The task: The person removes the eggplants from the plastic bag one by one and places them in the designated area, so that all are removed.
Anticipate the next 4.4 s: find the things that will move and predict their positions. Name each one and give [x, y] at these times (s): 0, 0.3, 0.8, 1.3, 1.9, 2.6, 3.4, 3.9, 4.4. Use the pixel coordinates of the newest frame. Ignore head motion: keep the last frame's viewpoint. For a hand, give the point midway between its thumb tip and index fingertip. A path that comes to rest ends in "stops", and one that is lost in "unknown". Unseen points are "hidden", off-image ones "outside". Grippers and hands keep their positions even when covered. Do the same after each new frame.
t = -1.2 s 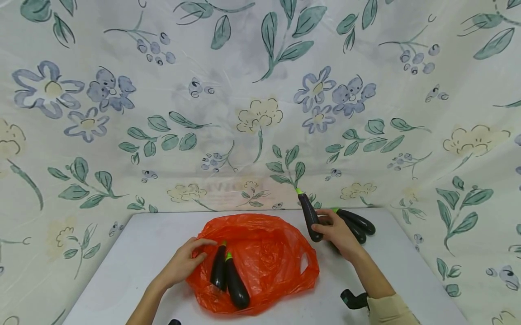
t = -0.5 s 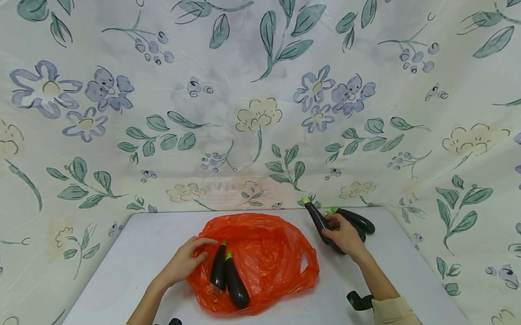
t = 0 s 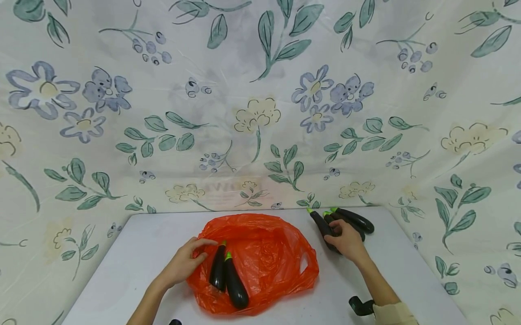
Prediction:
dark eggplant with green stem: [324, 230] [324, 232] [322, 239] [320, 243] stops
right hand: [314, 230] [314, 233] [313, 238] [315, 241] [316, 242] [314, 241] [304, 228] [276, 230] [240, 250]

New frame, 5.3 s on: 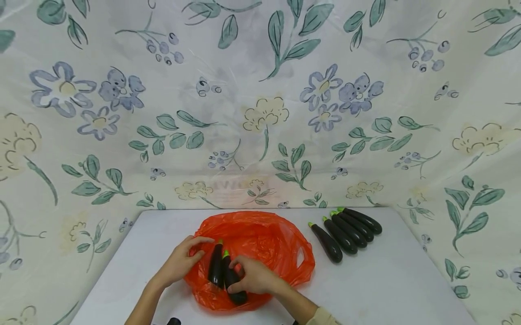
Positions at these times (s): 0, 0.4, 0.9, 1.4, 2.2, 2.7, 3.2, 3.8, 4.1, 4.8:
dark eggplant with green stem: [233, 280] [233, 279] [237, 270] [248, 256] [259, 246] [267, 239] [283, 233] [308, 232] [313, 236] [319, 237]
red plastic bag: [250, 261] [250, 261] [250, 261] [250, 260] [247, 259] [243, 258] stops
right hand: [218, 277] [217, 278] [222, 269] [231, 256] [243, 246] [251, 238] [268, 232] [292, 233] [298, 237] [304, 239]

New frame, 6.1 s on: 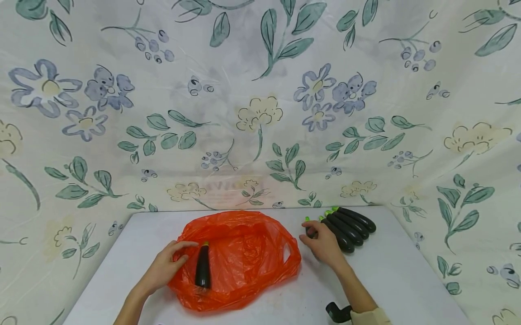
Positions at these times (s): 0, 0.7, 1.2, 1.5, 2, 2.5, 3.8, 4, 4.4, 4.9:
dark eggplant with green stem: [203, 268] [203, 268] [203, 268] [203, 268] [203, 268] [207, 266] [222, 258] [228, 255] [239, 251] [269, 233]
right hand: [287, 230] [248, 242] [228, 251] [213, 257] [201, 261] [198, 270] [209, 256] [216, 253] [229, 249] [258, 230]

